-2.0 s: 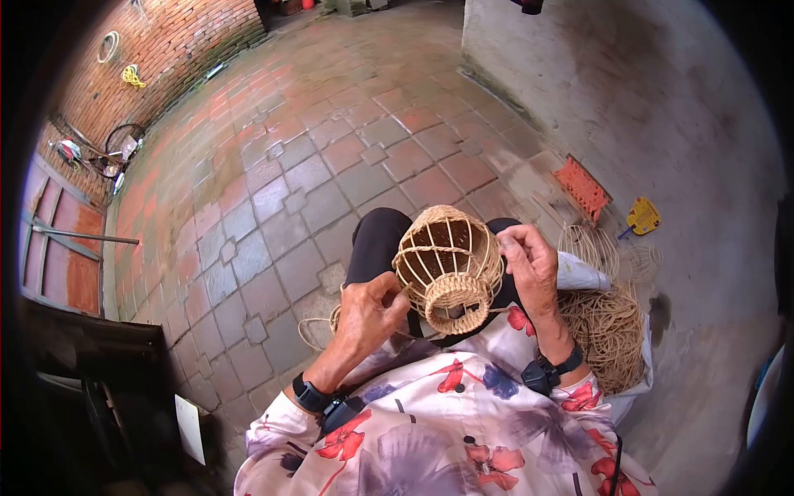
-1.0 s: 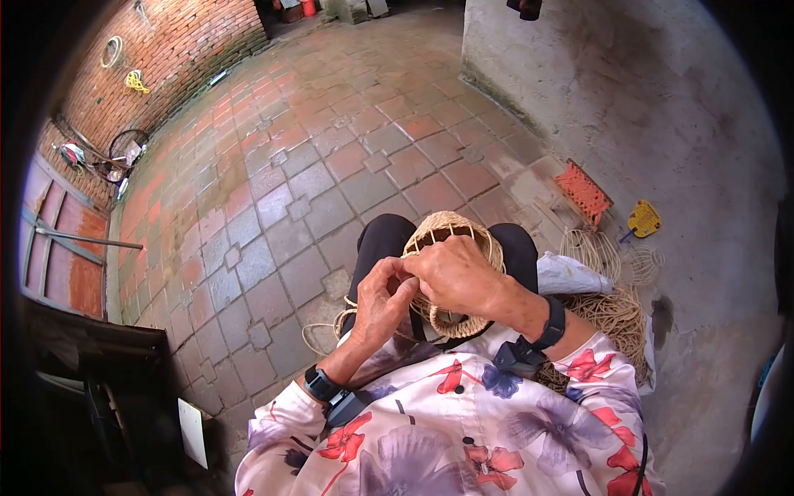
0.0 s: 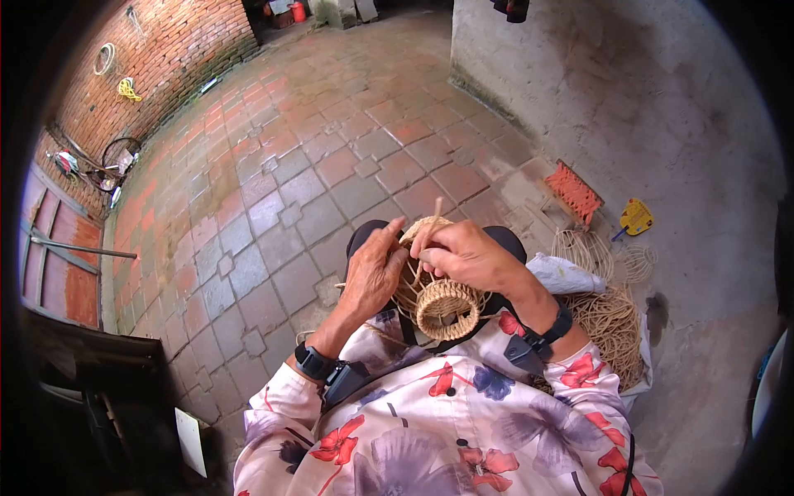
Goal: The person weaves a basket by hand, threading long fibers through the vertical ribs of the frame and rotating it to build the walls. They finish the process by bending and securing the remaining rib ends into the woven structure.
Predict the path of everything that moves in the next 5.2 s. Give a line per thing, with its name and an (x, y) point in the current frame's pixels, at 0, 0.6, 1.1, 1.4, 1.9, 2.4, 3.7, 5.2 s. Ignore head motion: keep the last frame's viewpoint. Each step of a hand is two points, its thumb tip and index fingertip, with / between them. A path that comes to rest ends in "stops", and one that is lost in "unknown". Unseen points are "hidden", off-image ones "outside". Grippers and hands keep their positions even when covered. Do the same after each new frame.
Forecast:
woven wicker basket: (442, 278) (444, 277) (441, 278) (453, 281) (453, 277) (452, 276) (462, 274) (460, 273)
tan weaving fiber strand: (426, 242) (403, 254) (427, 250) (438, 247) (451, 253) (440, 251) (473, 276) (464, 285)
left hand: (402, 253)/(404, 227) (403, 261)/(399, 241) (422, 266)/(424, 250) (445, 257)/(447, 242) (437, 244)/(435, 248) (428, 272)/(427, 267) (462, 276)/(468, 269) (457, 287)/(454, 283)
right hand: (423, 252)/(420, 257) (421, 263)/(420, 246) (442, 262)/(446, 251) (463, 235)/(462, 231) (464, 246)/(467, 243) (456, 253)/(460, 247) (480, 281)/(480, 283) (471, 284)/(479, 282)

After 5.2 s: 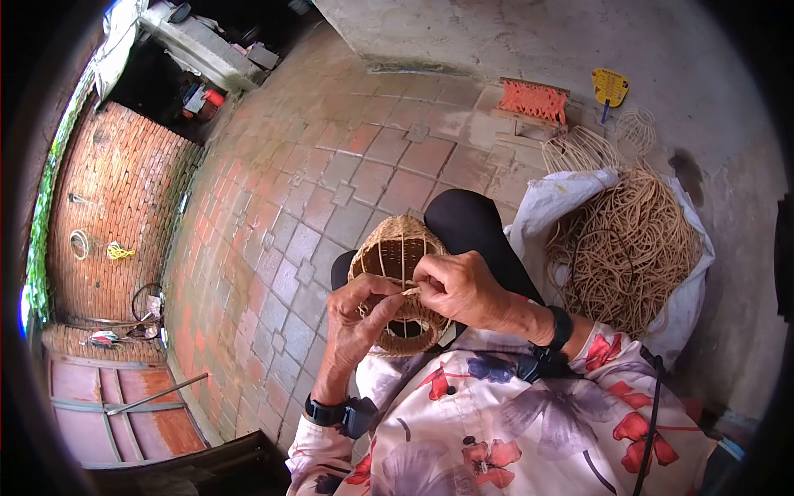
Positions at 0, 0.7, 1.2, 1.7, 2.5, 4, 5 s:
tan weaving fiber strand: (409, 291) (419, 292) (420, 294) (425, 290) (422, 286) (426, 293) (431, 295)
left hand: (400, 299)/(396, 296) (401, 293)/(402, 289) (410, 287)/(408, 283) (407, 289)/(408, 290) (407, 293)/(409, 288) (393, 323)/(375, 305) (399, 316)/(391, 298)
right hand: (422, 283)/(425, 279) (435, 295)/(431, 288) (432, 299)/(433, 289) (428, 305)/(421, 292) (424, 292)/(424, 291) (440, 299)/(434, 289) (436, 298)/(446, 294)

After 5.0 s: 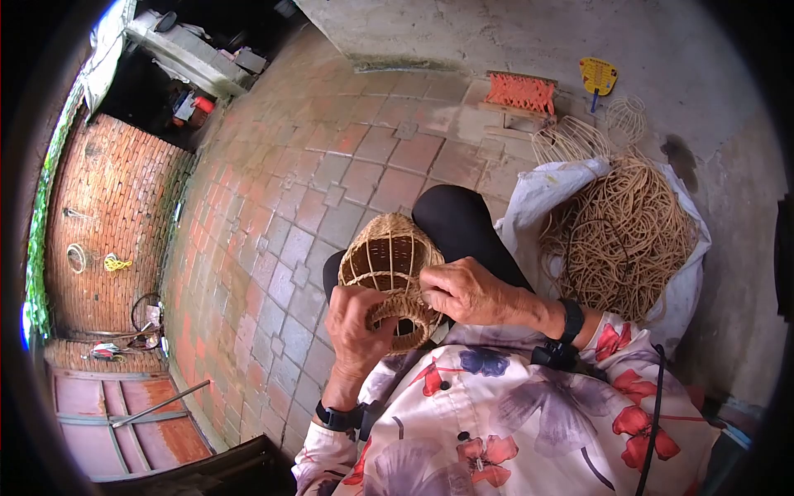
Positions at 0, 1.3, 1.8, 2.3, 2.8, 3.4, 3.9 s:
tan weaving fiber strand: (419, 293) (396, 280) (392, 287) (392, 288) (394, 286) (397, 288) (378, 270)
left hand: (389, 314)/(380, 297) (378, 302)/(363, 295) (376, 307)/(358, 299) (378, 306)/(360, 300) (378, 307)/(360, 300) (376, 305)/(361, 299) (352, 272)/(351, 261)
right hand: (425, 295)/(435, 291) (407, 280)/(401, 254) (400, 297)/(391, 285) (405, 300)/(393, 295) (404, 286)/(408, 265) (414, 296)/(406, 285) (406, 291)/(399, 277)

